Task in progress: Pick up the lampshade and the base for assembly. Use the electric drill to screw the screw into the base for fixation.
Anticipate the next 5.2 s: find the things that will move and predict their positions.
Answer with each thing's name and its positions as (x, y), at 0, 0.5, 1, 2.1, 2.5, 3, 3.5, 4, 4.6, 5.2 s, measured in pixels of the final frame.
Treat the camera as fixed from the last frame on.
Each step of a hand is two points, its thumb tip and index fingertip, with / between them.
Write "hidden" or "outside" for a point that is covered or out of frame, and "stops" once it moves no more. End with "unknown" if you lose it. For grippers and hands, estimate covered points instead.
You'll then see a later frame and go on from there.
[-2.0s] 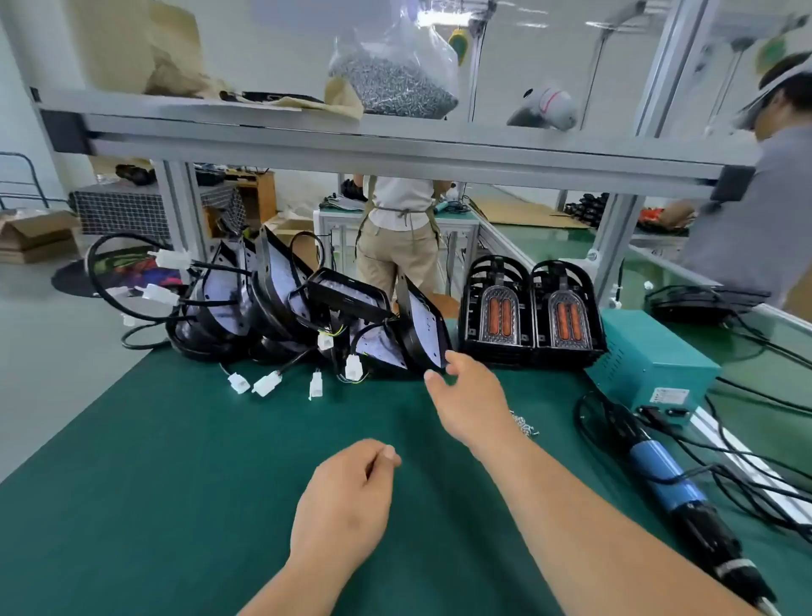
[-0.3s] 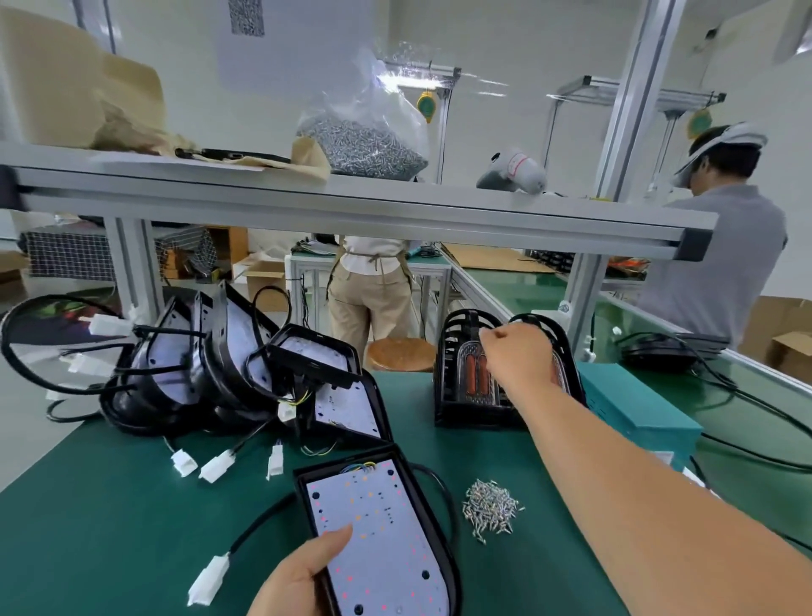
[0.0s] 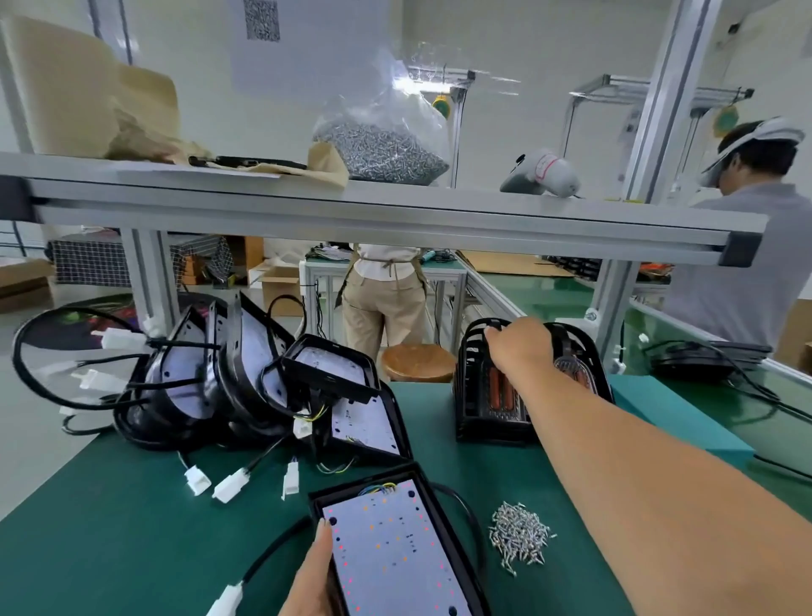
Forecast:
black lamp base with white LED board and cable: (396, 559) (403, 593) (407, 609) (410, 601) (415, 593) outside outside outside outside outside
black lampshade with two orange strips: (497, 384) (472, 320) (413, 578) (408, 569) (409, 561) outside (403, 602) outside outside outside
blue and black electric screwdriver: (723, 606) (723, 606) (723, 606) (723, 606) (723, 606) (723, 606) (723, 606) (723, 606) (787, 559) (701, 531)
left hand: (357, 559)/(381, 557) (327, 516)/(409, 535) (332, 512)/(421, 545) (406, 583)/(413, 538) (421, 600)/(427, 562) (248, 519)/outside (404, 615)/(408, 577) outside/(385, 519) outside/(356, 513) (490, 545)/(485, 528)
right hand: (490, 326)/(507, 346) (476, 301)/(472, 300) outside (482, 560)/(432, 585) (441, 572)/(429, 594) outside outside outside (736, 558)/(732, 549) (688, 482)/(677, 501)

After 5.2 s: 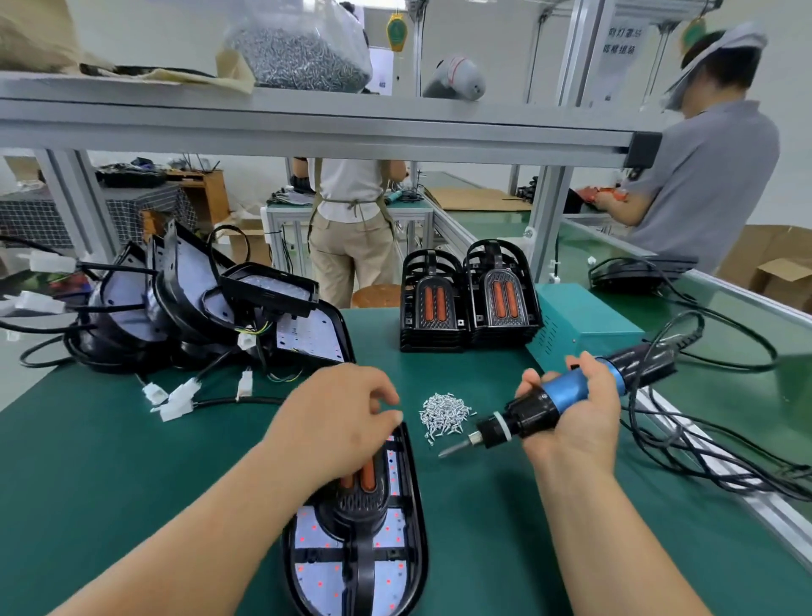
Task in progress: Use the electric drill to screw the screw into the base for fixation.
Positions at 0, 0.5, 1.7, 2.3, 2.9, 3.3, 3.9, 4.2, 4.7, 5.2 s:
blue and black electric screwdriver: (577, 386) (574, 395) (600, 398) (601, 400) (599, 401) (603, 398) (598, 382) (601, 384) (587, 380) (509, 352)
small silver screw: hidden hidden (458, 425) (457, 417) (458, 415) (455, 417) (447, 426) (451, 426) (431, 435) (396, 440)
left hand: (402, 409)/(401, 398) (444, 425)/(444, 433) (462, 443)/(468, 424) (449, 410)/(453, 404) (450, 408)/(452, 400) (448, 405)/(450, 402) (448, 405)/(453, 408) (454, 396)/(468, 398) (395, 479)/(346, 399) (379, 468)/(340, 392)
right hand: (571, 350)/(562, 366) (570, 359)/(562, 371) (601, 362)/(580, 380) (608, 363)/(589, 382) (611, 364)/(591, 381) (612, 358)/(590, 378) (609, 340)/(592, 349) (610, 341)/(595, 354) (592, 339)/(578, 348) (505, 311)/(509, 321)

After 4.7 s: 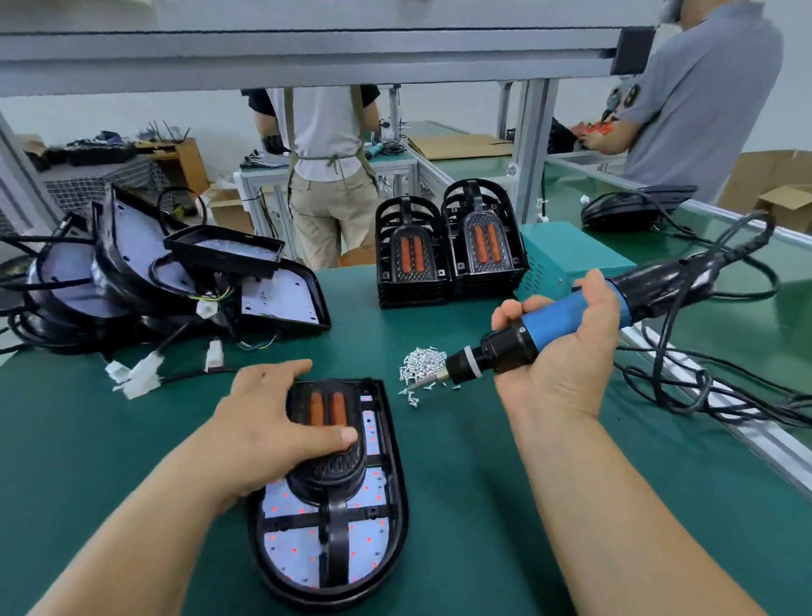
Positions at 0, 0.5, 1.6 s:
blue and black electric screwdriver: (567, 318) (482, 292) (453, 280)
small silver screw: (405, 390) (365, 397) (360, 398)
left hand: (364, 437)/(315, 360) (351, 428)/(308, 353) (351, 424)/(309, 351)
right hand: (572, 271)/(559, 284) (471, 248)/(478, 259) (433, 240)/(447, 244)

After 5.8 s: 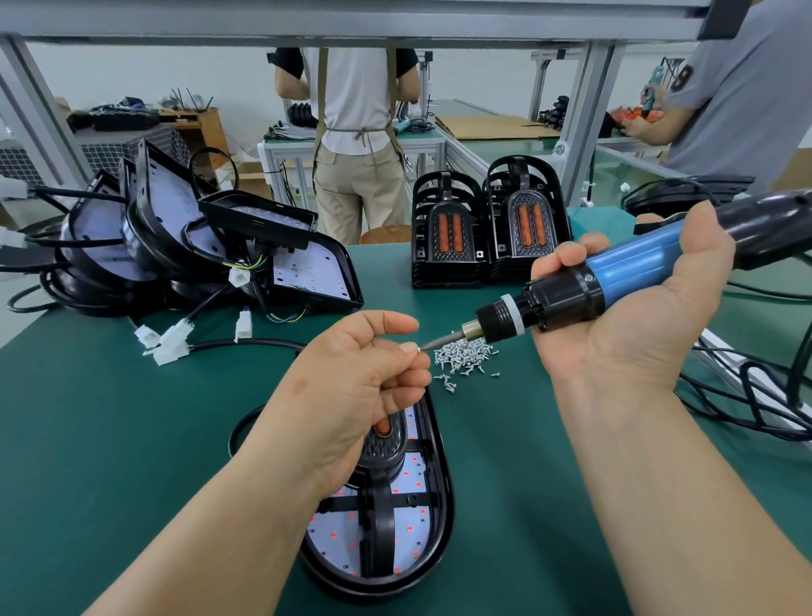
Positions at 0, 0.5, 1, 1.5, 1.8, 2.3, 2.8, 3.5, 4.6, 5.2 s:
blue and black electric screwdriver: hidden hidden (610, 262) (518, 297) (512, 298) (500, 307) (482, 317) (474, 320) (621, 310) (634, 311)
small silver screw: (419, 351) (415, 352) (416, 393) (414, 490) (415, 490) (409, 502) (402, 511) (400, 514) hidden hidden
left hand: (411, 344)/(419, 327) (401, 347)/(416, 333) (379, 336)/(338, 274) (391, 459)/(343, 316) (387, 448)/(341, 314) (390, 452)/(340, 313) (388, 456)/(326, 323) (389, 454)/(327, 325) (455, 360)/(462, 365) (485, 346)/(483, 357)

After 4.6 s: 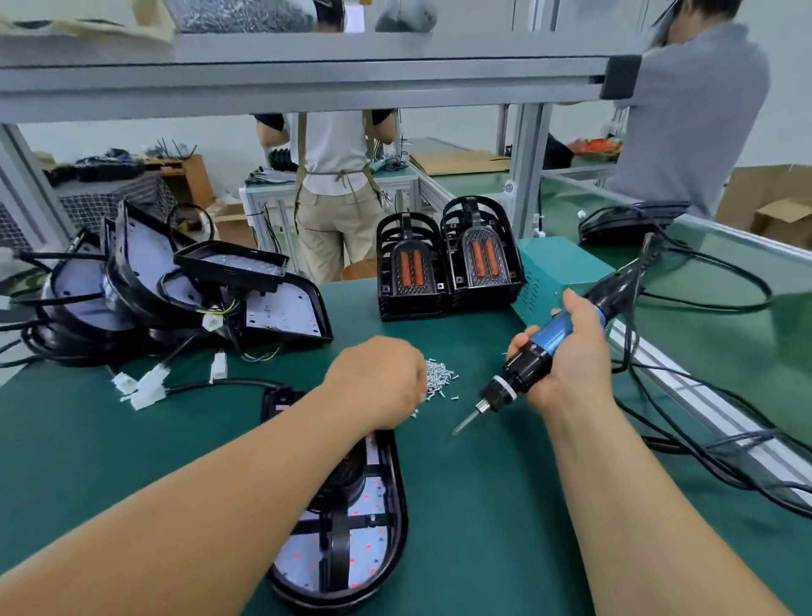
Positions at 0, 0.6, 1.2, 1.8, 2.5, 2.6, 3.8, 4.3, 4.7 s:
blue and black electric screwdriver: (558, 331) (571, 332) (581, 328) (579, 325) (578, 320) (579, 318) (422, 274) (371, 278) (350, 274)
small silver screw: hidden hidden (428, 379) (425, 380) (423, 385) (423, 385) (305, 398) (293, 411) (289, 412)
left hand: (415, 387)/(422, 391) (444, 372)/(443, 382) (430, 382)/(443, 372) (429, 381)/(441, 371) (427, 381)/(432, 380) (426, 380)/(430, 378) (309, 432)/(306, 408) stops
right hand: (555, 288)/(545, 315) (573, 292)/(561, 319) (601, 289)/(572, 311) (599, 285)/(569, 307) (599, 278)/(567, 303) (601, 275)/(568, 299) (418, 230)/(393, 262) (349, 233)/(362, 247) (321, 229)/(336, 236)

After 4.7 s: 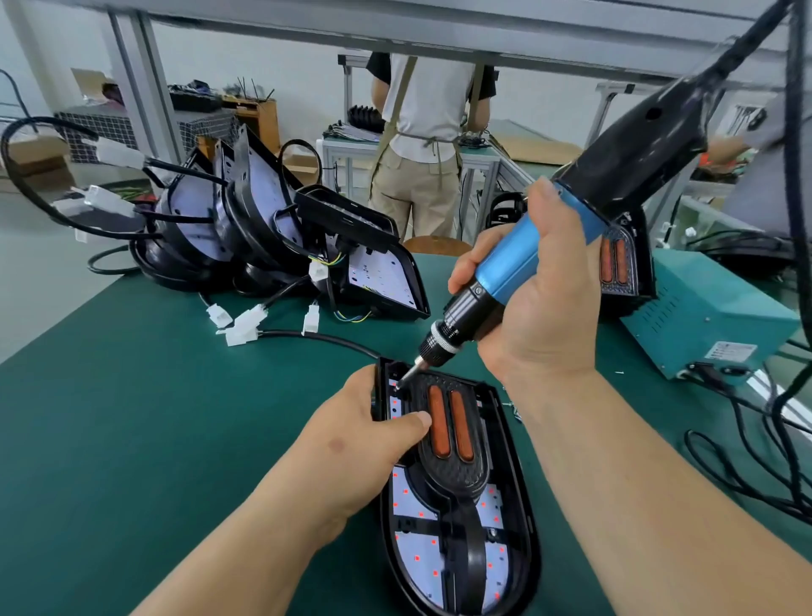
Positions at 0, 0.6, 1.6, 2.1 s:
blue and black electric screwdriver: (527, 251) (529, 262) (550, 281) (603, 274)
right hand: (520, 191)/(511, 203) (529, 199)/(523, 218) (551, 225)/(539, 237) (609, 213)/(594, 231)

